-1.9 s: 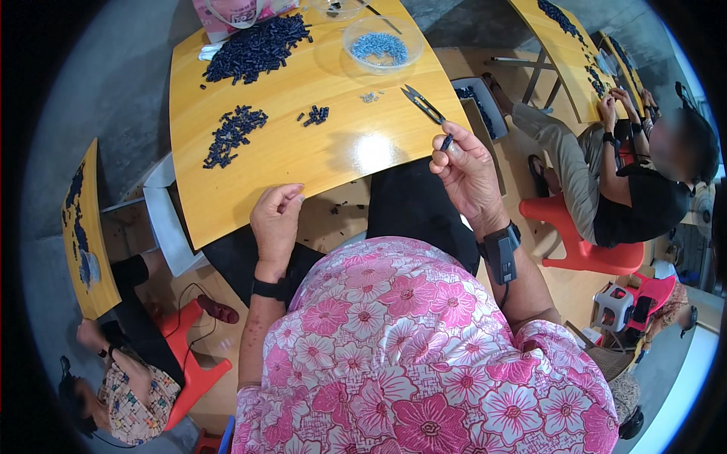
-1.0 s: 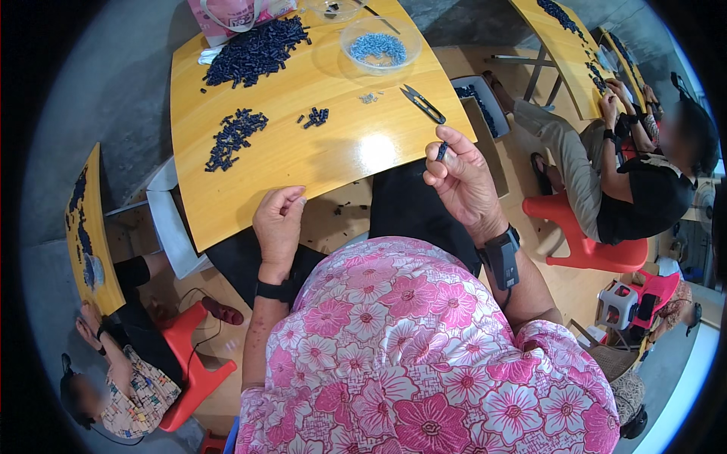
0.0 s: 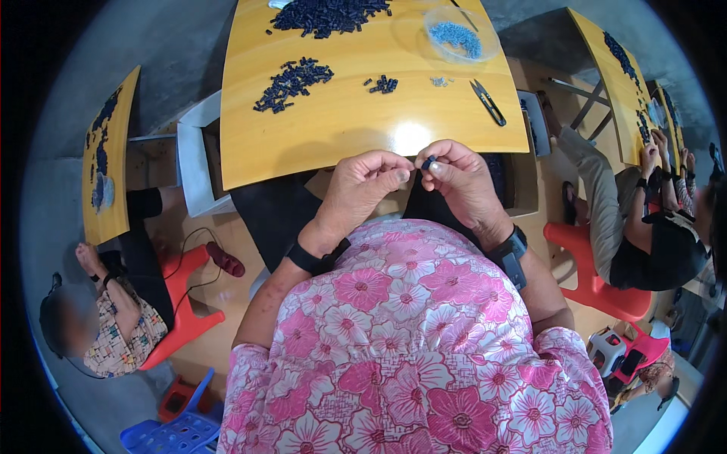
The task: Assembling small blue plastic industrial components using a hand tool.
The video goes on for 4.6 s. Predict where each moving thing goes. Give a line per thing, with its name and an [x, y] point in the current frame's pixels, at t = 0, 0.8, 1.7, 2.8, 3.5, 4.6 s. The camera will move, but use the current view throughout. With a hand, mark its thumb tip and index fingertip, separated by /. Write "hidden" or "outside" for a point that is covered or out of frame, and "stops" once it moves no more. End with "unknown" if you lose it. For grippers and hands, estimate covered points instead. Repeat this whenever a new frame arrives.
black thread snips: [488, 102] [488, 102] [473, 119] [403, 138] [399, 140] [402, 145]
small dark blue plastic component: [428, 163] [402, 155] [373, 141] [366, 142] hidden [367, 147]
left hand: [404, 175]/[408, 167] [398, 164]/[400, 160] [366, 147]/[376, 150] [353, 144]/[370, 149] unknown
right hand: [433, 166]/[427, 155] [479, 117]/[477, 104] [471, 124]/[468, 118] [407, 150]/[396, 145] stops

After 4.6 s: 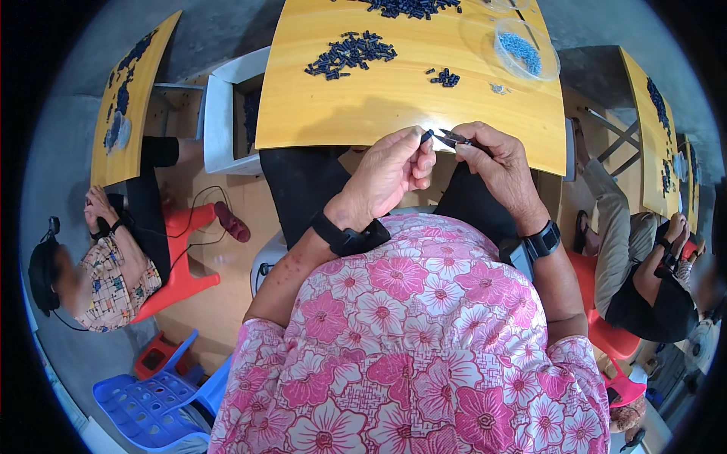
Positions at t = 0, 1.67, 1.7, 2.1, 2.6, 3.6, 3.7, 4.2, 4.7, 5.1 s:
black thread snips: [461, 142] [450, 147] [450, 147] [450, 150] [452, 148] [449, 149] [450, 150] [447, 154] [440, 154] [440, 152]
left hand: [418, 130]/[427, 151] [409, 124]/[417, 147] [409, 124]/[417, 147] [412, 125]/[419, 148] [419, 131]/[425, 153] [414, 132]/[424, 157] [416, 134]/[422, 160] [421, 143]/[412, 157] [420, 144]/[407, 146] [417, 142]/[406, 144]
right hand: [461, 152]/[452, 141] [451, 148]/[440, 146] [452, 147]/[440, 146] [456, 147]/[442, 145] [453, 146]/[443, 144] [451, 145]/[440, 147] [450, 148]/[440, 148] [449, 151]/[440, 153] [445, 153]/[436, 153] [446, 149]/[433, 150]

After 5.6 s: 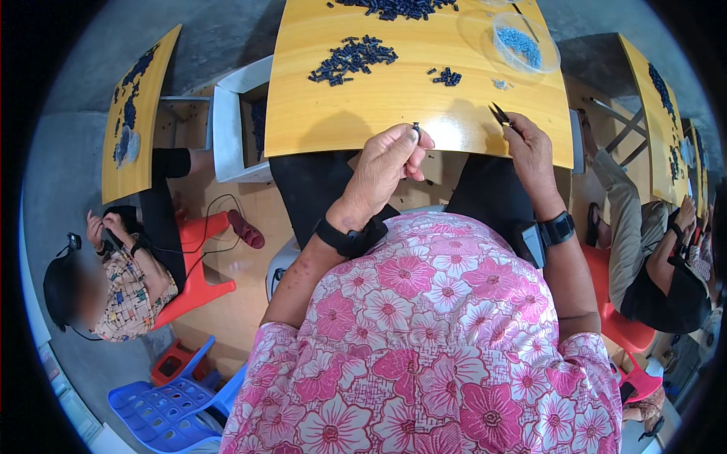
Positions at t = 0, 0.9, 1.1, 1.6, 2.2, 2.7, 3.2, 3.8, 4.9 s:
black thread snips: [508, 123] [519, 116] [503, 122] [462, 144] [462, 146] [463, 148] [464, 147] [464, 153] [462, 155]
small dark blue plastic component: [416, 129] [423, 134] [422, 133] [428, 135] [430, 137] [431, 138] [433, 138] stops
right hand: [507, 128]/[504, 115] [521, 117]/[520, 105] [503, 129]/[493, 126] [466, 149]/[452, 147] unknown

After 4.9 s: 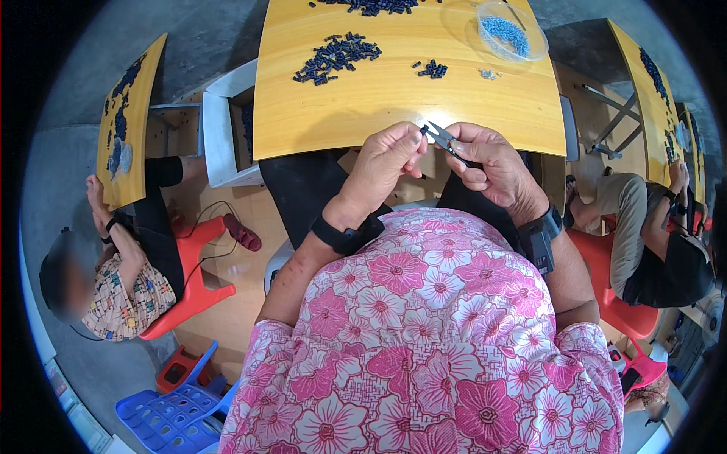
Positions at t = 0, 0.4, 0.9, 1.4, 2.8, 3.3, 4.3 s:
black thread snips: [450, 145] [447, 150] [446, 144] [504, 106] stops
left hand: [417, 131]/[423, 151] [422, 143]/[410, 144] [418, 135]/[409, 140] [406, 127]/[426, 144] [417, 137]/[425, 137] [418, 137]/[426, 145] [404, 136]/[412, 137]
right hand: [456, 145]/[439, 141] [454, 148]/[438, 150] [453, 144]/[445, 144] [510, 112]/[506, 93] [428, 147]/[425, 123] [429, 152]/[428, 129] [568, 161]/[575, 159]

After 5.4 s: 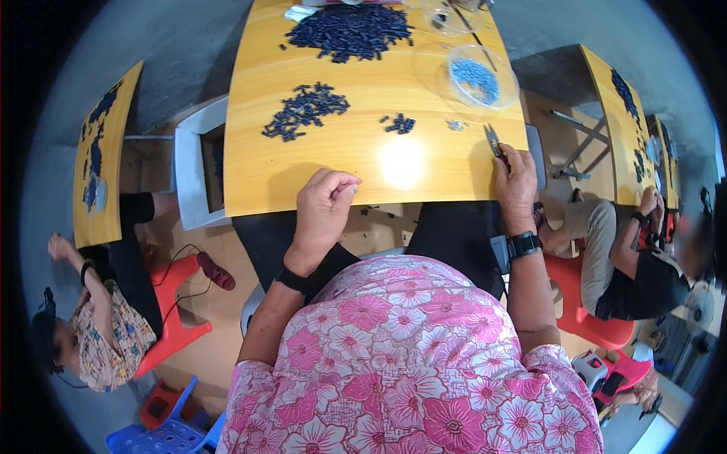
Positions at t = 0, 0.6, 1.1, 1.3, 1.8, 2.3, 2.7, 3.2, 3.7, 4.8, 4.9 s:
small dark blue plastic component: hidden hidden hidden hidden [396, 129] [390, 142] [396, 168] [389, 194] [388, 195] [374, 186] [374, 186]
left hand: [350, 186]/[352, 184] [339, 177]/[339, 173] [337, 178]/[340, 174] [338, 178]/[340, 174] [338, 178]/[340, 174] [338, 177]/[340, 173] [345, 183]/[347, 177] [385, 204]/[386, 196] [387, 206]/[389, 195] [371, 193]/[371, 190] [371, 193]/[371, 190]
right hand: [500, 161]/[503, 148] [396, 135]/[387, 124] [408, 117]/[402, 113] [397, 119]/[388, 113] [405, 134]/[396, 124] [393, 152]/[387, 146] [400, 175]/[396, 167] [399, 198]/[391, 189] [397, 199]/[390, 180] [471, 130]/[469, 126] [470, 130]/[468, 126]

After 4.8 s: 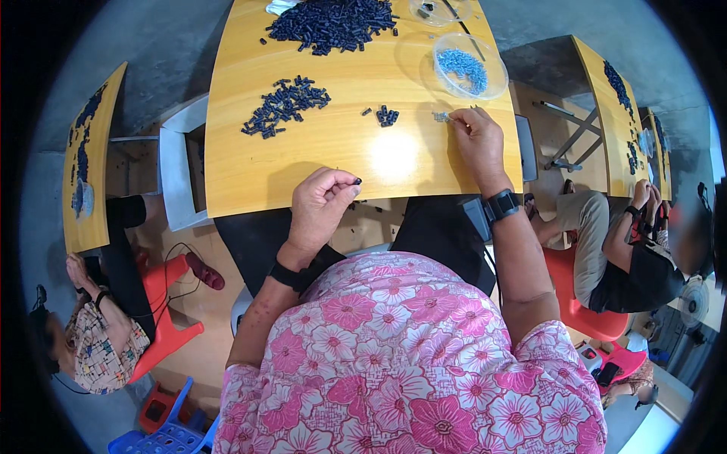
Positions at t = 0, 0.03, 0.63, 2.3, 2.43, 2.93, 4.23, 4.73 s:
small dark blue plastic component: [357, 182] [357, 182] [357, 181] [374, 203] [373, 204] [377, 208] [368, 195] [351, 176]
left hand: [354, 189]/[354, 186] [354, 189]/[354, 186] [354, 188]/[353, 185] [371, 212]/[368, 206] [370, 211]/[367, 205] [372, 213]/[369, 205] [368, 203]/[370, 195] [348, 184]/[346, 180]
right hand: [457, 121]/[456, 117] [456, 122]/[455, 118] [456, 130]/[456, 128] [387, 202]/[384, 201] [390, 202]/[383, 201] [386, 209]/[376, 200] [385, 195]/[374, 192] [389, 113]/[377, 107]

